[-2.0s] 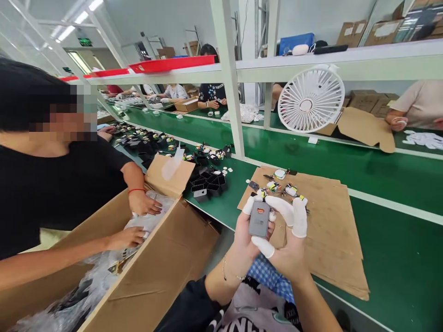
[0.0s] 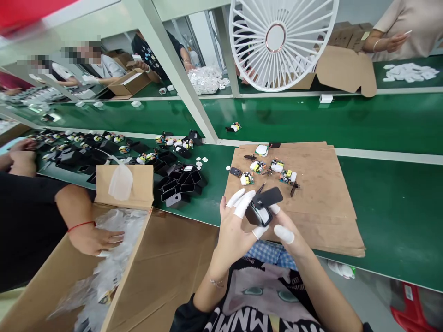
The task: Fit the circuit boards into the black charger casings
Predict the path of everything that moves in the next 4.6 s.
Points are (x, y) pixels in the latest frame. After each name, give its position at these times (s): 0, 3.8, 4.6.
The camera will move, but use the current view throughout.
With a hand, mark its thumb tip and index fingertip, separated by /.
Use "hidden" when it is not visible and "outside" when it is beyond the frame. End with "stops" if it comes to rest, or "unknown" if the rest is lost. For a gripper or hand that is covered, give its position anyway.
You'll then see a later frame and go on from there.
black charger casing with circuit board inside: (260, 212) hidden (398, 140)
black charger casing: hidden (182, 196) (269, 226)
left hand: (262, 222)/(255, 196) (199, 196)/(201, 194) (282, 250)/(254, 201)

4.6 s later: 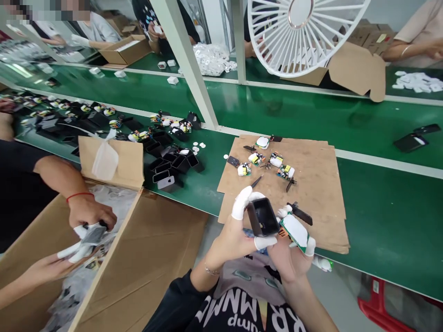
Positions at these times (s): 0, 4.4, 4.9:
black charger casing: (263, 218) (254, 226) (247, 220)
circuit board with white pad and black cap: (294, 231) (250, 221) (231, 216)
left hand: (272, 242)/(251, 191) (272, 230)/(261, 208) (249, 236)/(235, 193)
right hand: (309, 237)/(284, 216) (249, 236)/(258, 194) (239, 244)/(253, 196)

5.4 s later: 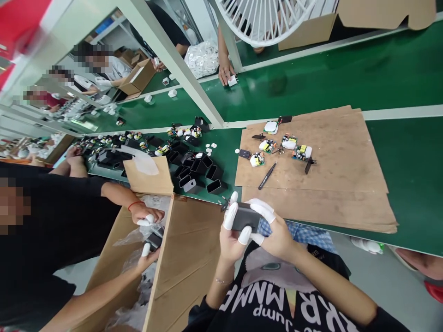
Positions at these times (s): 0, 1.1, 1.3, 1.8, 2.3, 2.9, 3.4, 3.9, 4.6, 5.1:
black charger casing: (245, 218) (213, 198) (232, 196) (222, 194) (217, 196) (231, 196) (271, 206) (284, 187) (275, 200) (274, 197)
left hand: (248, 227)/(235, 205) (225, 198)/(216, 184) (234, 200)/(235, 186) (231, 198)/(231, 185) (230, 198)/(231, 186) (218, 192)/(219, 175) (254, 187)/(269, 174) (258, 218)/(250, 191) (273, 207)/(267, 186) (272, 208)/(266, 186)
right hand: (250, 231)/(249, 208) (275, 212)/(278, 190) (274, 212)/(278, 190) (274, 211)/(277, 190) (276, 209)/(277, 190) (270, 212)/(278, 182) (266, 228)/(293, 182) (283, 201)/(287, 174) (289, 204)/(282, 207) (285, 201)/(285, 208)

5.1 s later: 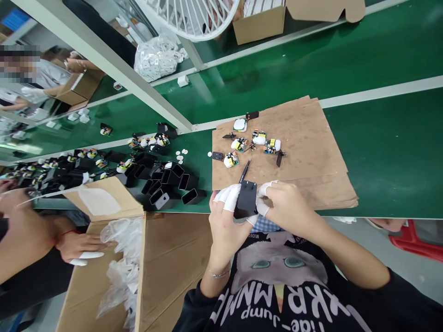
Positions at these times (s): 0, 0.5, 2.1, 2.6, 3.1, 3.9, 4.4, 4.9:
black charger casing: (246, 201) hidden hidden (293, 47) (302, 57) (300, 67) stops
circuit board with white pad and black cap: (273, 146) (273, 146) (273, 146) (273, 146) (273, 146) (268, 151) (269, 200) (255, 199)
left hand: (251, 209)/(241, 189) (262, 214)/(250, 191) unknown
right hand: (262, 199)/(263, 206) (265, 207)/(264, 204) (251, 191)/(250, 179) (282, 75)/(288, 71) (294, 79)/(298, 67) (267, 160)/(265, 142) (275, 207)/(268, 174) (274, 218)/(259, 182)

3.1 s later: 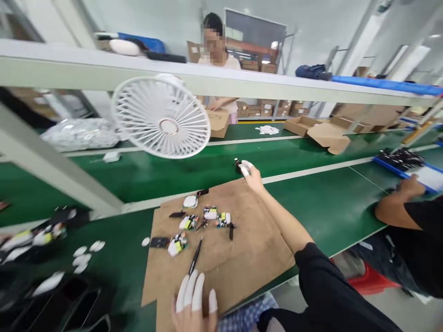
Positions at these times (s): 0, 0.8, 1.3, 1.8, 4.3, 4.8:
black charger casing: (242, 168) (248, 191) (248, 191) (248, 191) hidden hidden
circuit board with white pad and black cap: (224, 219) (228, 226) (240, 285) (228, 289) hidden hidden
left hand: (209, 291)/(203, 274) (204, 296)/(195, 275) (234, 296)/(241, 273) (219, 286)/(228, 281) (212, 316)/(209, 285) unknown
right hand: (237, 171)/(239, 165) (226, 236)/(223, 218) (245, 296)/(231, 254) (248, 313)/(224, 268) unknown

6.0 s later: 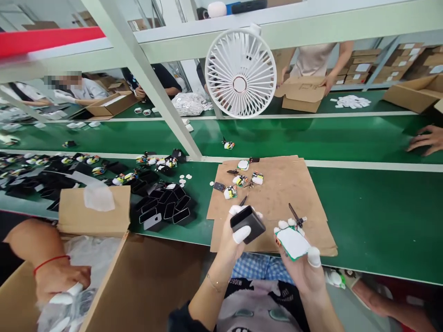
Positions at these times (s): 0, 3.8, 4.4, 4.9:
circuit board with white pad and black cap: (293, 243) hidden (295, 217) (304, 223)
black charger casing: (247, 225) (251, 234) (256, 235) (259, 232)
left hand: (250, 227)/(245, 212) (242, 226)/(267, 226) (243, 227)/(242, 209) (262, 236)/(256, 214)

